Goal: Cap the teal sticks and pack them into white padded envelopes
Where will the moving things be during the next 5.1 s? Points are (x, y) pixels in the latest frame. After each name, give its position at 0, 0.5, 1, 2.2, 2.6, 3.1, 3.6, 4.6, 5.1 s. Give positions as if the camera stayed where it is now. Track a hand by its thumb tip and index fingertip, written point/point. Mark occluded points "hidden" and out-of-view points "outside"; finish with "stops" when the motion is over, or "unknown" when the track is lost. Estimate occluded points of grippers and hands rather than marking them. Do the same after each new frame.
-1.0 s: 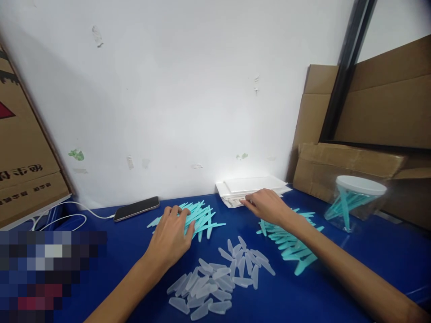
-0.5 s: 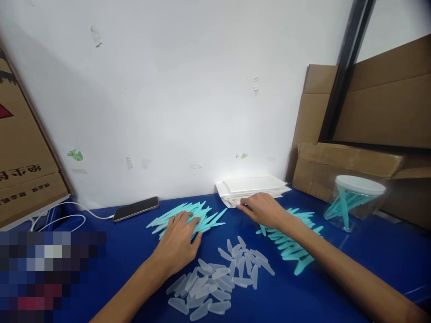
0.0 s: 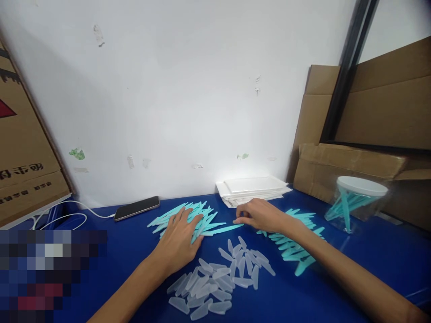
teal stick: (224, 229) (213, 233) (207, 231) hidden hidden hidden hidden hidden hidden
teal stick: hidden (262, 211) (262, 211) (262, 223) (250, 222) (236, 219) (231, 220) (218, 221) (216, 224)
translucent plastic cap: (226, 254) (226, 254) (226, 254) (226, 254) (226, 254) (220, 250) (213, 232) (207, 223) (207, 225)
left hand: (201, 235)/(203, 216) (190, 237)/(196, 214) (191, 238)/(201, 216) (197, 235)/(194, 239) (202, 235)/(210, 239) (216, 249)/(219, 253) (208, 235)/(212, 234) (209, 223)/(209, 225) (212, 225)/(211, 228)
right hand: (236, 222)/(241, 221) (229, 228)/(229, 226) (226, 226)/(226, 224) (250, 201)/(259, 205) (245, 212)/(250, 221) (240, 219)/(237, 219) (237, 216)/(234, 219) (226, 224)/(222, 222) (226, 225)/(220, 224)

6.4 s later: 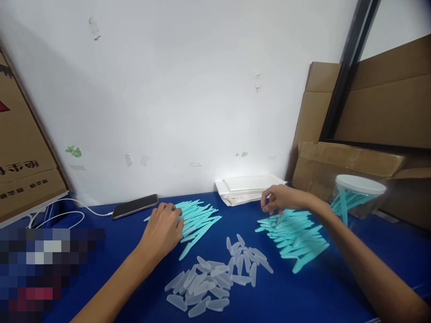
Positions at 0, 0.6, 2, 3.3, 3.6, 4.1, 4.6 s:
teal stick: (271, 218) (276, 216) (222, 210) hidden hidden hidden hidden
teal stick: hidden hidden hidden (240, 188) (236, 189) (227, 202) (217, 213)
translucent plastic cap: (228, 244) (228, 244) (202, 215) hidden hidden hidden hidden
translucent plastic cap: (203, 263) (203, 263) (203, 263) (203, 263) (203, 263) (208, 245) (204, 222)
left hand: (182, 217)/(182, 218) (221, 251)/(230, 238) (200, 218)/(204, 217) (176, 213)/(181, 214) (198, 231)/(201, 232) (210, 241)/(209, 248) (206, 219)/(210, 222)
right hand: (265, 212)/(266, 210) (283, 222)/(275, 216) (231, 211)/(225, 210) (242, 190)/(238, 188) (240, 194)/(232, 189) (232, 203)/(224, 200) (226, 223)/(216, 213)

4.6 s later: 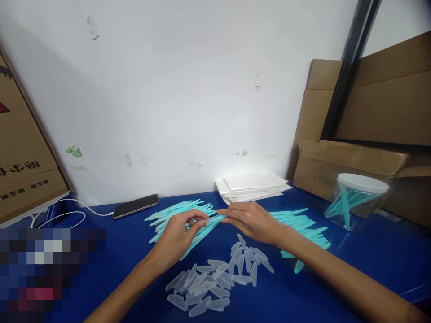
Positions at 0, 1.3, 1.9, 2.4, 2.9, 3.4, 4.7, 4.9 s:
teal stick: (217, 213) (217, 226) hidden hidden hidden hidden hidden hidden
teal stick: hidden hidden (256, 214) (254, 210) (249, 207) (245, 201) (216, 224) (215, 225)
translucent plastic cap: (216, 263) (216, 263) (216, 263) (216, 263) (216, 248) (205, 224) (206, 229) hidden
left hand: (206, 218)/(210, 221) (213, 228)/(222, 225) (184, 216)/(185, 217) (213, 250)/(214, 251) (213, 246)/(214, 249) (205, 224)/(212, 223) (209, 226)/(216, 224) (209, 228)/(218, 223)
right hand: (226, 222)/(216, 212) (221, 233)/(207, 214) (259, 208)/(259, 208) (261, 212)/(261, 213) (257, 209)/(257, 210) (250, 203)/(249, 203) (225, 227)/(223, 225) (224, 228)/(222, 222)

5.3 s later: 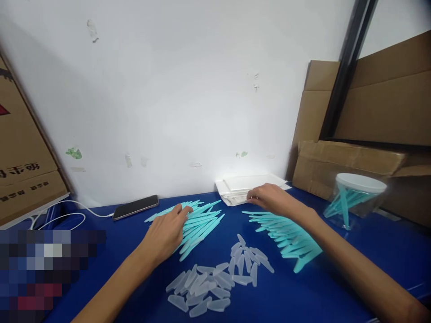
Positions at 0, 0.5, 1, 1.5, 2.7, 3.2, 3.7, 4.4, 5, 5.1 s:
teal stick: (255, 213) (249, 211) (246, 209) (233, 203) (222, 222) (211, 212) hidden hidden hidden hidden
teal stick: hidden hidden hidden hidden hidden hidden (258, 218) (256, 216) (237, 209) (234, 216)
translucent plastic cap: (222, 266) (222, 266) (220, 262) (212, 219) (209, 227) hidden hidden hidden hidden hidden
translucent plastic cap: (205, 269) (205, 269) (205, 269) (205, 269) (205, 269) (205, 269) (205, 269) (209, 244) (206, 225) (206, 223)
left hand: (183, 217)/(191, 214) (196, 224)/(197, 226) (224, 260)/(222, 262) (208, 221)/(217, 216) (215, 223)/(212, 228) (199, 217)/(201, 216) (190, 219)/(191, 219) (210, 244)/(210, 247) (207, 228)/(212, 223) (207, 227)/(211, 222)
right hand: (249, 200)/(249, 202) (253, 211)/(252, 211) (252, 209)/(251, 210) (240, 204)/(237, 204) (224, 227)/(216, 214) (229, 215)/(222, 201) (261, 216)/(260, 215) (259, 217)/(259, 216) (240, 211)/(238, 211) (238, 217)/(237, 217)

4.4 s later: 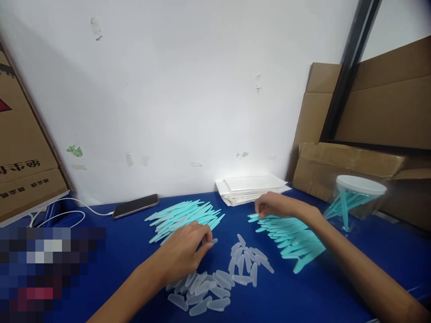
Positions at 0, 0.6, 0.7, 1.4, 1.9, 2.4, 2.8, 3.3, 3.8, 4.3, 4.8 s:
teal stick: (256, 216) (237, 208) (234, 216) (221, 217) (218, 219) (219, 218) (219, 230) hidden hidden hidden hidden
teal stick: hidden hidden hidden hidden hidden hidden hidden (242, 220) (240, 226) (234, 224) (230, 222)
translucent plastic cap: (211, 242) (208, 224) (208, 222) (207, 218) (207, 220) (209, 219) hidden hidden hidden hidden hidden
translucent plastic cap: (236, 248) (236, 248) (236, 248) (236, 248) (236, 248) (236, 248) (236, 248) (236, 248) (236, 248) (235, 248) (218, 239)
left hand: (210, 243)/(210, 246) (207, 227)/(213, 222) (207, 226)/(212, 221) (204, 221)/(210, 220) (206, 222)/(212, 221) (208, 222)/(213, 220) (213, 231)/(219, 234) (191, 213)/(194, 213) (191, 219)/(191, 222) (225, 257)/(243, 247) (220, 249)/(224, 251)
right hand: (259, 218)/(259, 216) (241, 210)/(239, 211) (238, 217)/(237, 217) (228, 219)/(223, 216) (226, 222)/(224, 219) (229, 220)/(226, 216) (220, 239)/(218, 232) (237, 210)/(236, 206) (241, 229)/(240, 224) (237, 222)/(237, 223) (236, 220)/(233, 221)

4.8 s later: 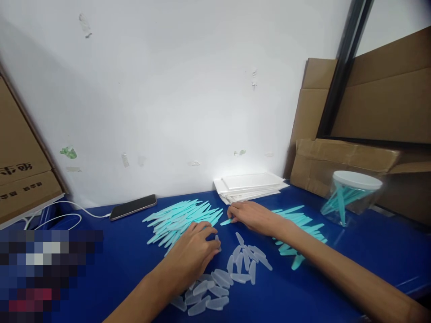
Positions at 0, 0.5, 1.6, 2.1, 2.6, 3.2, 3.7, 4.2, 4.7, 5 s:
teal stick: (228, 221) (225, 214) (219, 216) (221, 222) (214, 212) hidden hidden hidden hidden hidden
teal stick: hidden hidden hidden hidden hidden (252, 214) (240, 211) (234, 205) (226, 205) (219, 211)
translucent plastic cap: (217, 239) (218, 236) (210, 220) (212, 225) hidden hidden hidden hidden hidden hidden
translucent plastic cap: hidden hidden (195, 275) (195, 275) (195, 275) (195, 275) (195, 274) (195, 274) (200, 265) (194, 219)
left hand: (218, 249)/(222, 250) (215, 239)/(218, 240) (204, 226)/(215, 218) (205, 227)/(218, 220) (199, 224)/(211, 214) (178, 218)/(184, 219) (212, 240)/(214, 244) (202, 268)/(192, 263) (207, 263)/(198, 268) (196, 221)/(197, 222)
right hand: (235, 219)/(231, 220) (235, 214)/(229, 214) (228, 216)/(226, 217) (223, 226)/(217, 217) (229, 213)/(225, 212) (254, 213)/(252, 209) (247, 209)/(245, 211) (247, 206)/(239, 207) (234, 207)/(230, 206) (229, 214)/(222, 211)

